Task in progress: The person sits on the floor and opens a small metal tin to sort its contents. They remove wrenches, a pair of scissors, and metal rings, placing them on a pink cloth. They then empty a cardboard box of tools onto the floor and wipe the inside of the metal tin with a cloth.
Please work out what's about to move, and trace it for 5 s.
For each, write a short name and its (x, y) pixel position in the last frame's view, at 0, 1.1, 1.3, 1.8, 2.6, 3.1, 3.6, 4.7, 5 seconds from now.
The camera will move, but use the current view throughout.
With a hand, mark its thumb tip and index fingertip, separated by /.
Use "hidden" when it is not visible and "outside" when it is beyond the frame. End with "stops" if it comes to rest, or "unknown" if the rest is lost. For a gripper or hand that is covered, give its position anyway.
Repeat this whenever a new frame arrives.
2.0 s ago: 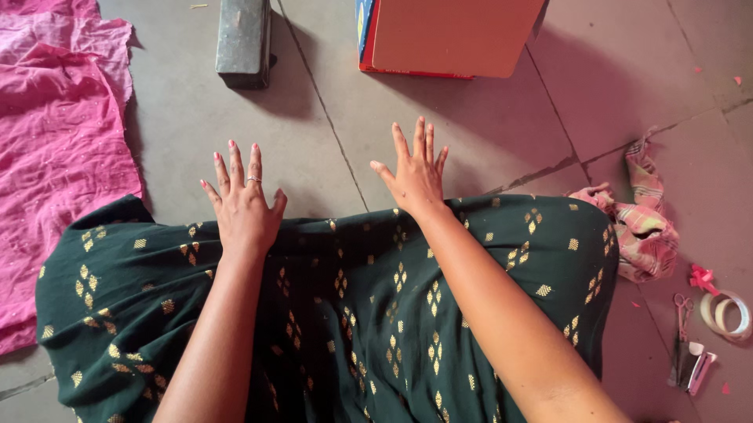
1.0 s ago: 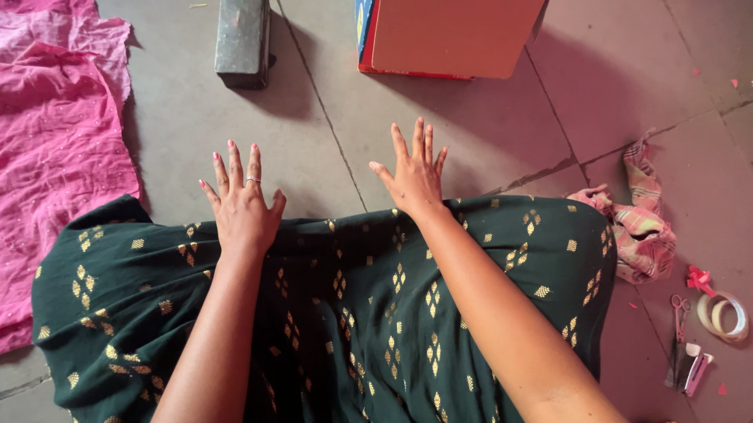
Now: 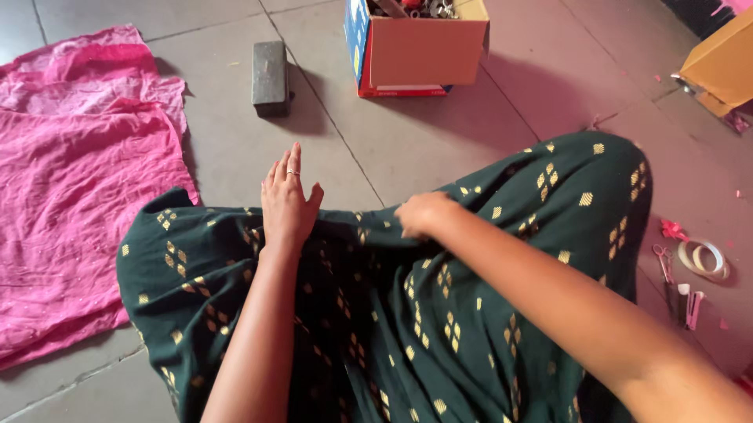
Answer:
black metal tin base: (272, 94) (272, 94) (270, 76) (290, 106) (341, 167) (329, 159) stops
rusty metal tin lid: (269, 73) (269, 73) (266, 66) (283, 95) (333, 159) (296, 120) (249, 141) (251, 150) (251, 150)
left hand: (317, 188)/(294, 144) (280, 141)/(272, 92) (288, 104)/(251, 66) (291, 129)/(260, 87) (327, 189)/(318, 142) (288, 131)/(291, 143) (248, 153)/(254, 167) (188, 136)/(157, 111) (197, 126)/(164, 108)
right hand: (413, 239)/(401, 222) (385, 192)/(379, 178) (369, 177)/(363, 160) (369, 172)/(365, 154) (379, 176)/(371, 136) (377, 175)/(373, 127) (377, 173)/(372, 126) (367, 176)/(360, 133) (371, 179)/(349, 133)

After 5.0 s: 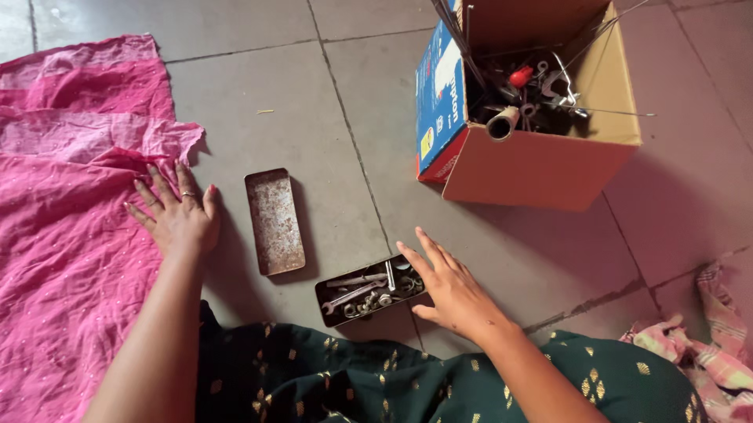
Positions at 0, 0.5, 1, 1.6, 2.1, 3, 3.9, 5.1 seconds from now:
black metal tin base: (371, 290) (371, 290) (372, 298) (384, 313) (374, 316) stops
rusty metal tin lid: (275, 222) (278, 226) (294, 228) (312, 254) (306, 263) stops
metal safety razor: (364, 278) (364, 278) (364, 278) (364, 278) (364, 278) (139, 217) (126, 280) (126, 280)
slim silver wrench: (352, 295) (352, 295) (352, 295) (352, 295) (352, 295) (352, 295) (371, 301) (127, 262)
left hand: (212, 187)/(176, 160) (269, 189)/(243, 152) (290, 259)/(272, 219) (297, 307)/(282, 268) (315, 293)/(307, 266) (145, 243)/(147, 249) (345, 300)/(349, 279) (130, 270)/(121, 273)
right hand: (417, 312)/(399, 242) (416, 314)/(401, 246) (411, 304)/(409, 250) (422, 304)/(423, 251) (407, 295)/(405, 274) (404, 292)/(396, 270) (401, 285)/(402, 271) (405, 272)/(407, 260)

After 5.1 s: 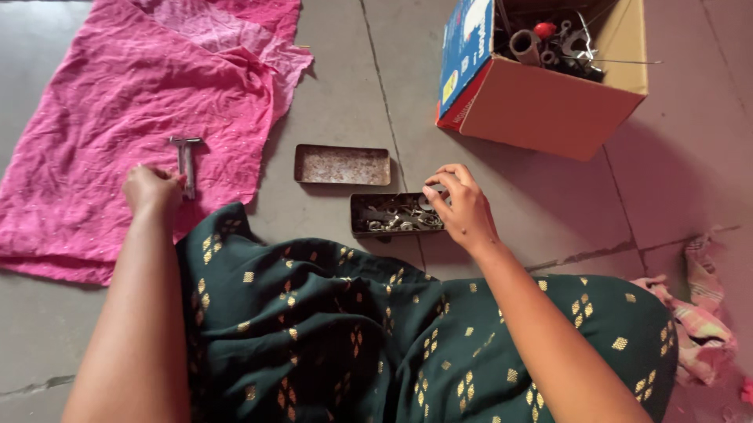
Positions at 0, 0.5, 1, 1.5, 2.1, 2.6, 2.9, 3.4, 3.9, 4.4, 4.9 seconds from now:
dark open-ended wrench: hidden hidden (397, 207) (404, 200) (194, 115) (163, 162) (165, 168) stops
short flat steel wrench: hidden hidden hidden hidden (377, 213) (377, 213) (377, 213) (387, 211) (286, 184) (186, 158) (210, 158)
left hand: (178, 177)/(170, 179) (363, 219)/(374, 216) (374, 222)/(380, 210) (381, 219)/(378, 201) (200, 137)/(198, 137) (167, 168)/(125, 163) (324, 189)/(335, 189) (372, 216)/(373, 211) (333, 196)/(342, 193) (179, 154)/(169, 153) (373, 220)/(375, 219)
right hand: (426, 190)/(429, 183) (432, 201)/(424, 196) (412, 223)/(417, 212) (419, 203)/(423, 193) (431, 212)/(426, 201) (431, 212)/(426, 203) (425, 210)/(417, 206) (415, 211)/(413, 203) (419, 207)/(416, 193) (423, 204)/(420, 196) (444, 196)/(438, 192)

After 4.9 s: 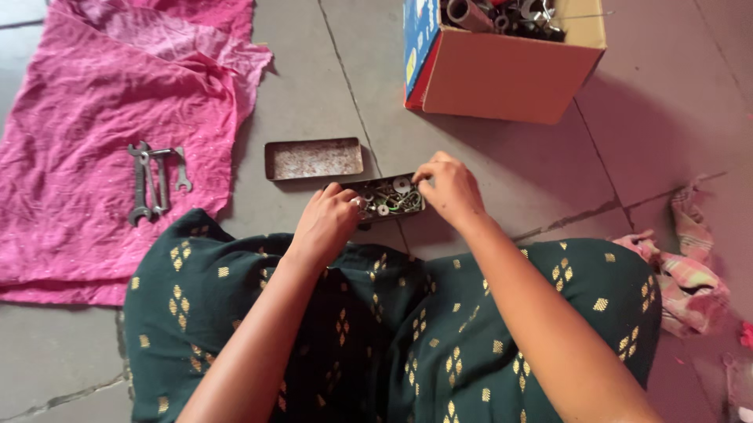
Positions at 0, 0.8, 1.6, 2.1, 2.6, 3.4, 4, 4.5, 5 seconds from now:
thin metal rod tool: hidden (388, 184) (371, 195) (371, 194) (372, 193) (173, 172) stops
thin metal ring: hidden hidden hidden hidden hidden hidden (405, 197) (436, 196) (440, 201)
left hand: (352, 215)/(354, 214) (353, 201)/(348, 189) (354, 203)/(350, 195) (282, 173)/(285, 169) (334, 202)/(336, 200) (194, 172)/(135, 159) (322, 188)/(313, 171) (321, 192)/(321, 190) (345, 213)/(344, 196)
right hand: (422, 184)/(415, 181) (397, 188)/(404, 184) (386, 184)/(384, 200) (391, 204)/(399, 196) (379, 197)/(371, 189) (408, 181)/(404, 179) (400, 195)/(401, 193) (441, 184)/(435, 185) (377, 198)/(381, 193)

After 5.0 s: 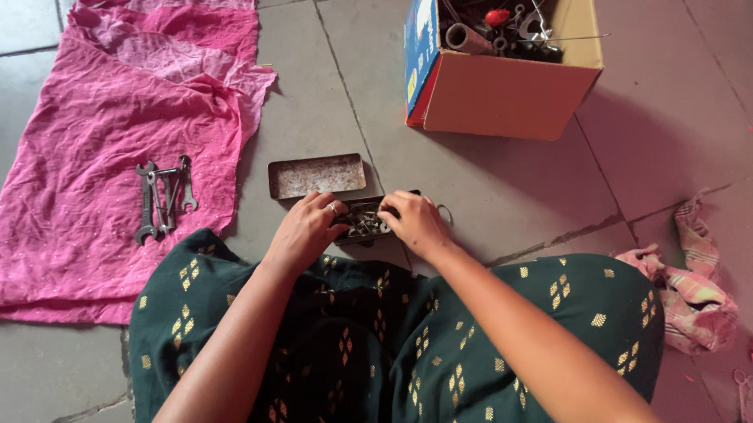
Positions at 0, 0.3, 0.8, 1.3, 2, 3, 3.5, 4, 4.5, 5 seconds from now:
green-handled scissors: (390, 222) (390, 222) (390, 222) (390, 222) hidden (389, 220) (387, 215) (392, 211) (384, 221) (185, 148)
left hand: (347, 230)/(345, 212) (356, 226)/(339, 168) (180, 180)/(159, 180) (304, 201)/(303, 186) (339, 223)/(345, 209) (346, 224)/(354, 213) (348, 221)/(349, 217) (355, 209)/(350, 203) (353, 226)/(359, 216) (166, 189)/(174, 179)
right hand: (378, 213)/(383, 208) (381, 201)/(382, 203) (395, 192)/(392, 189) (398, 206)/(394, 202) (387, 222)/(390, 214) (395, 217)/(400, 213) (397, 213)/(401, 208) (408, 193)/(406, 209) (402, 198)/(401, 215) (411, 187)/(406, 196)

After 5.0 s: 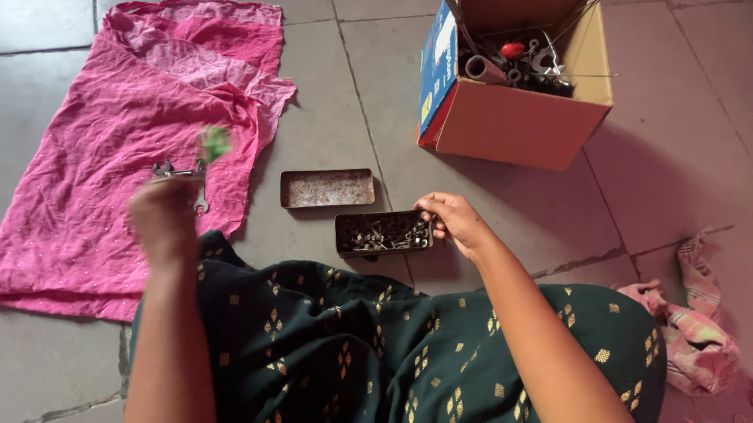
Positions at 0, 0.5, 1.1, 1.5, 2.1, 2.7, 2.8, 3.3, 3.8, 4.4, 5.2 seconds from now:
green-handled scissors: (208, 150) (151, 198) stops
small dark bolt: hidden hidden hidden hidden (376, 230) (367, 224) (367, 226) (367, 226) (337, 209) (222, 189) (222, 189)
small silver washer: hidden hidden hidden hidden hidden hidden hidden hidden (385, 230) (368, 228) (201, 194)
left hand: (186, 188)/(194, 179) (220, 200)/(209, 185) (358, 234)/(361, 211) (349, 231)/(354, 220) (370, 237)/(371, 223) (361, 231)/(363, 220) (361, 229)/(363, 220) (362, 229)/(366, 223) (329, 207)/(333, 203) (311, 207)/(334, 220) (256, 192)/(276, 188)
right hand: (423, 201)/(417, 210) (413, 206)/(408, 214) (410, 211)/(410, 216) (394, 234)/(397, 229) (388, 234)/(391, 228) (378, 226)/(384, 224) (375, 223)/(379, 226) (373, 224)/(379, 222) (384, 216)/(389, 236) (393, 211)/(368, 205) (387, 235)/(365, 228)

